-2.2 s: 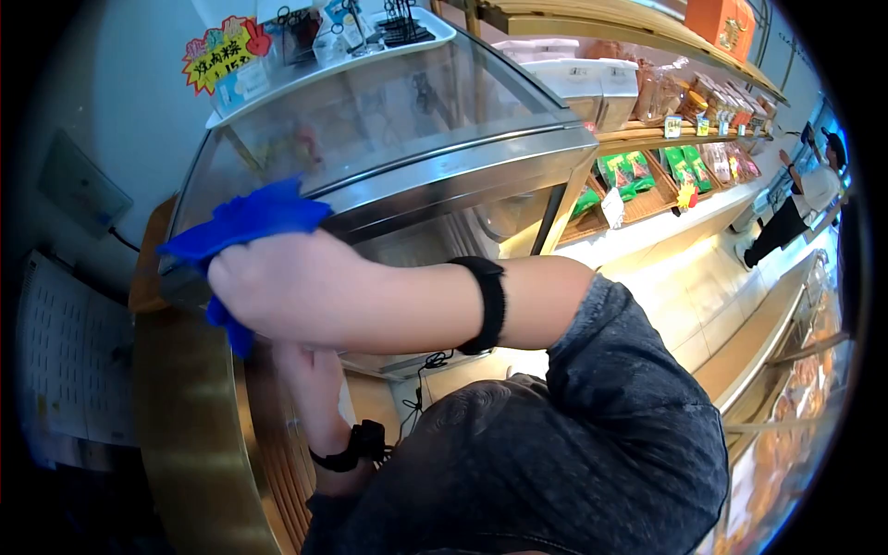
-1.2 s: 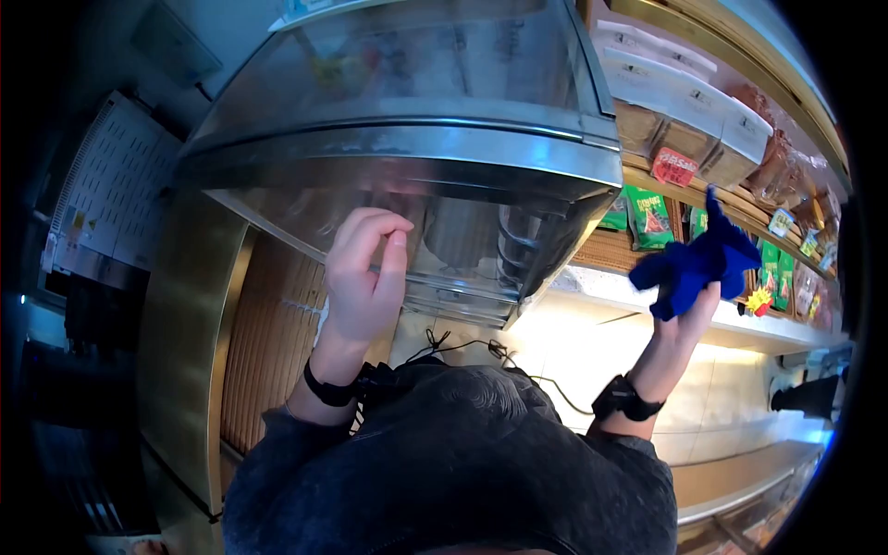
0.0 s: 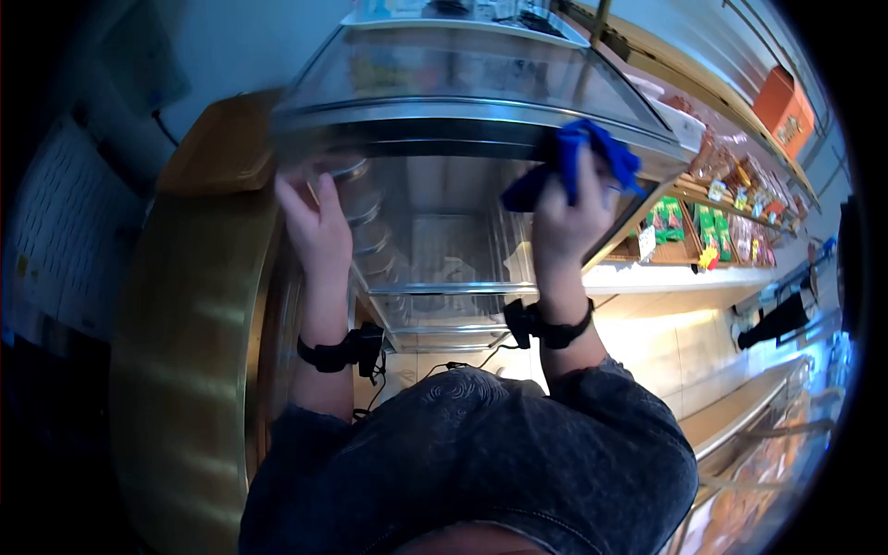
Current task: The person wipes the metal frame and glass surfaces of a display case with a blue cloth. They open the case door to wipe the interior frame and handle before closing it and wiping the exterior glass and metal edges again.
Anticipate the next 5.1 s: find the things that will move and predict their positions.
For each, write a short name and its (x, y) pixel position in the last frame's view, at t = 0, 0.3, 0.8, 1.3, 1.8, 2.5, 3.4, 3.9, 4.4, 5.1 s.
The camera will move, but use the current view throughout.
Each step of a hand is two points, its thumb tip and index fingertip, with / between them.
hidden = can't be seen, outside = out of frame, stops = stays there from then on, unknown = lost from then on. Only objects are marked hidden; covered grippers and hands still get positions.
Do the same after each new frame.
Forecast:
blue cleaning cloth: (576, 160) (420, 145) (638, 173) (632, 175) (413, 141) (537, 173) (630, 191) (563, 186) (413, 163) (562, 185)
left hand: (326, 173)/(293, 157) (317, 177)/(299, 163) (310, 182)/(293, 166) (308, 182)/(290, 167) (297, 196)/(291, 170) (390, 210)/(346, 169) (441, 212)/(415, 156) (345, 206)/(282, 180) (337, 213)/(291, 179) (336, 216)/(291, 184)
right hand: (558, 169)/(573, 127) (390, 185)/(375, 147) (610, 192)/(620, 164) (619, 191)/(646, 155) (384, 177)/(373, 138) (552, 182)/(543, 139) (633, 185)/(650, 170) (577, 161)/(588, 141) (392, 183)/(376, 128) (568, 187)/(560, 149)

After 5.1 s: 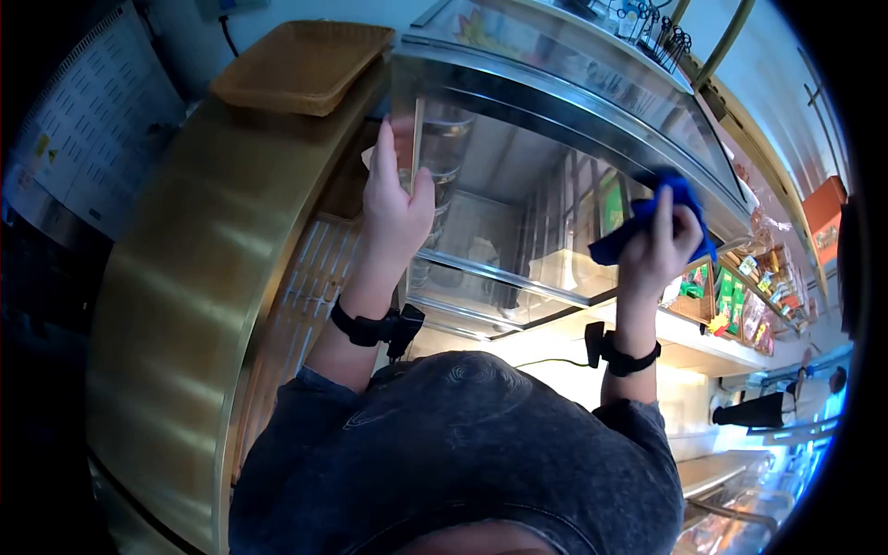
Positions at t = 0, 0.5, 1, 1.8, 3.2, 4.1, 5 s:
blue cleaning cloth: (652, 215) (711, 255) (650, 198) (684, 183) (407, 187) (406, 205) (463, 88)
left hand: (425, 166)/(386, 117) (424, 170)/(388, 118) (433, 179)/(385, 125) (405, 174)/(383, 133) (414, 320)/(411, 324) (377, 349)/(372, 353) (406, 358)/(395, 360)
right hand: (654, 218)/(664, 182) (729, 263)/(750, 246) (666, 200)/(692, 159) (756, 178)/(755, 140) (416, 207)/(404, 207) (405, 241)/(408, 235) (455, 94)/(440, 55)

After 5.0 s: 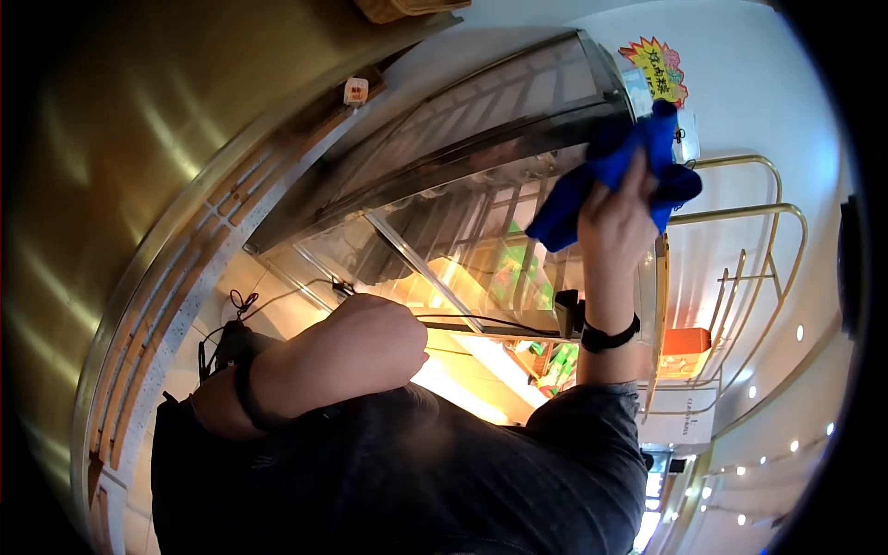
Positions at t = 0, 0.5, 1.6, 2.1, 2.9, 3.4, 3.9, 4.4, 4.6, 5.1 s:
blue cleaning cloth: (617, 166) (629, 303) (544, 366) (601, 348) (642, 334) (629, 334) (621, 326) (553, 323) (540, 328) (593, 330)
left hand: (418, 356)/(395, 353) (494, 260)/(495, 225) (540, 246)/(519, 207) (621, 341)/(646, 334) (577, 338)/(592, 324) (576, 339)/(583, 335) (571, 338)/(576, 339) (574, 340)/(579, 340) (572, 339)/(577, 339) (553, 335)/(555, 332)
right hand: (605, 162)/(628, 135) (653, 299)/(656, 292) (561, 354)/(550, 352) (601, 356)/(603, 343) (626, 344)/(644, 341) (616, 342)/(633, 336) (608, 335)/(622, 329) (546, 332)/(555, 323) (538, 331)/(544, 322) (586, 336)/(596, 333)

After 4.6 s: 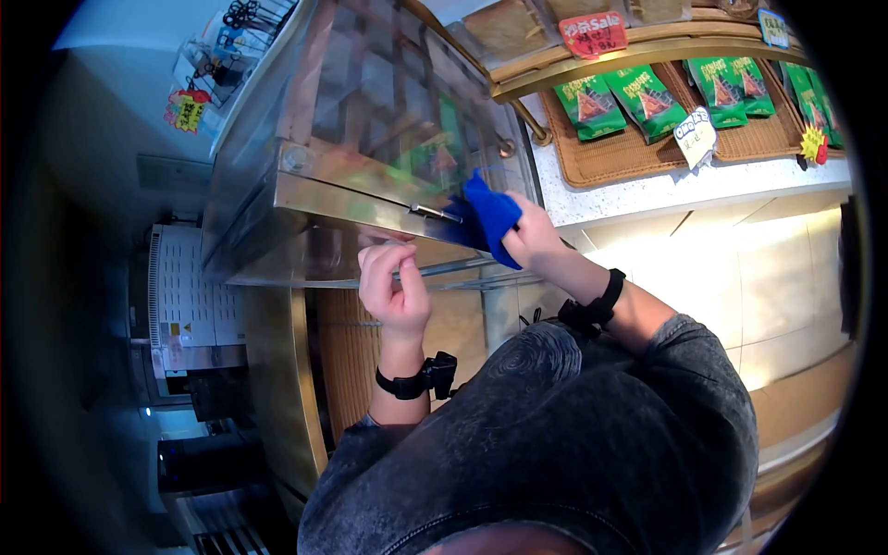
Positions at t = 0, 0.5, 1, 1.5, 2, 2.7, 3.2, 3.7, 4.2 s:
blue cleaning cloth: (488, 216) (416, 196) (491, 221) (514, 228) (491, 218) (463, 233) (539, 251) (529, 265) (533, 250)
left hand: (405, 253)/(409, 244) (419, 257)/(423, 248) (428, 263)/(437, 257) (435, 261)/(442, 254) (444, 281)/(449, 273) (452, 321)/(455, 311) (531, 317)/(532, 308) (509, 333)/(510, 327) (517, 292)/(516, 285)
right hand: (494, 220)/(488, 201) (418, 219)/(420, 191) (490, 230)/(488, 210) (513, 228)/(511, 214) (473, 255)/(476, 214) (456, 288)/(433, 258) (521, 259)/(526, 245) (522, 252)/(533, 258) (522, 240)/(531, 249)

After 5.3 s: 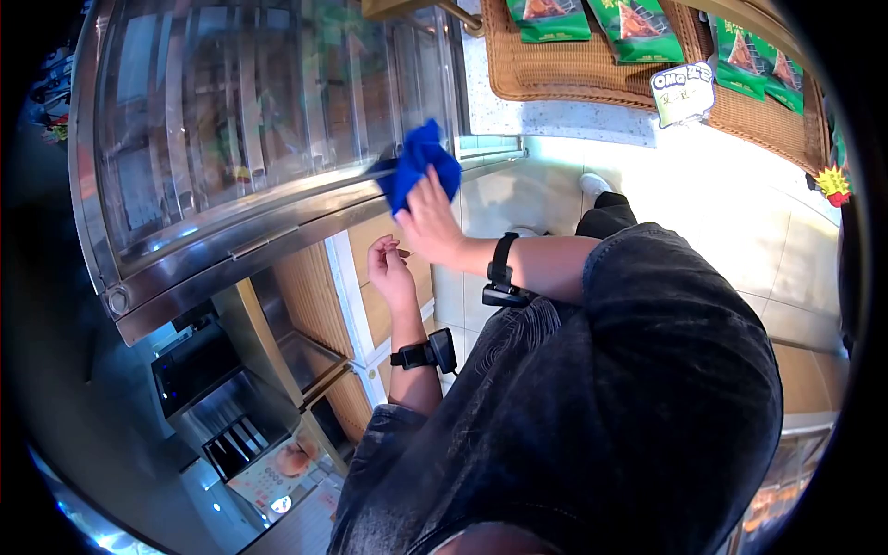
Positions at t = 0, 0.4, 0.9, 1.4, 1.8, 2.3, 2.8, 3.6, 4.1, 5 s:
blue cleaning cloth: (420, 164) (461, 168) (457, 149) (448, 76) (463, 166) (468, 244) (457, 247) (449, 262) (416, 250) (382, 255)
left hand: (390, 242)/(392, 234) (397, 237)/(401, 231) (396, 275)/(400, 269) (403, 314)/(407, 308) (406, 286)/(411, 279) (423, 244)/(439, 228) (415, 260)/(424, 259) (404, 270)/(414, 255) (371, 291)/(387, 274) (339, 316)/(340, 296)
right hand: (395, 212)/(401, 180) (446, 169)/(453, 154) (447, 146)/(450, 130) (437, 70)/(443, 59) (453, 162)/(453, 151) (443, 205)/(438, 230) (433, 214)/(445, 225) (423, 244)/(436, 242) (412, 214)/(420, 214) (362, 206)/(374, 205)

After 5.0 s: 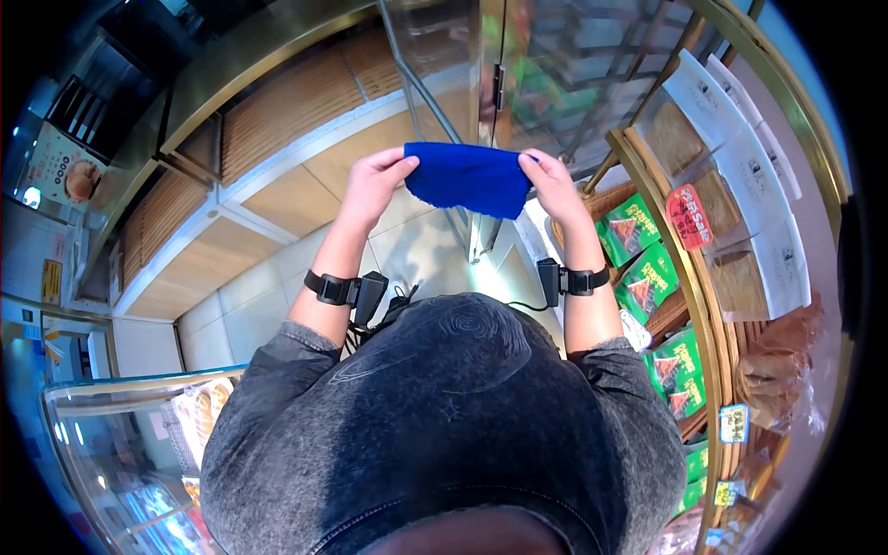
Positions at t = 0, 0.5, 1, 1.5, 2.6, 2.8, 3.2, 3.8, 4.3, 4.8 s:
blue cleaning cloth: (469, 178) (483, 178) (484, 200) (445, 164) (483, 192) (489, 194) (477, 209) (484, 196) (543, 169) (512, 109)
left hand: (414, 155)/(423, 151) (409, 172)/(424, 162) (423, 186)/(441, 174) (388, 146)/(396, 142) (419, 147)/(426, 143) (431, 162)/(430, 141) (447, 200)/(431, 137) (473, 190)/(459, 120) (470, 208)/(471, 171) (428, 200)/(438, 182)
right hand: (516, 157)/(510, 163) (525, 141)/(506, 142) (533, 144)/(513, 142) (515, 144)/(503, 139) (534, 159)/(506, 158) (536, 158)/(507, 158) (528, 163)/(498, 163) (448, 228)/(437, 206) (520, 156)/(529, 131) (495, 97)/(499, 90)

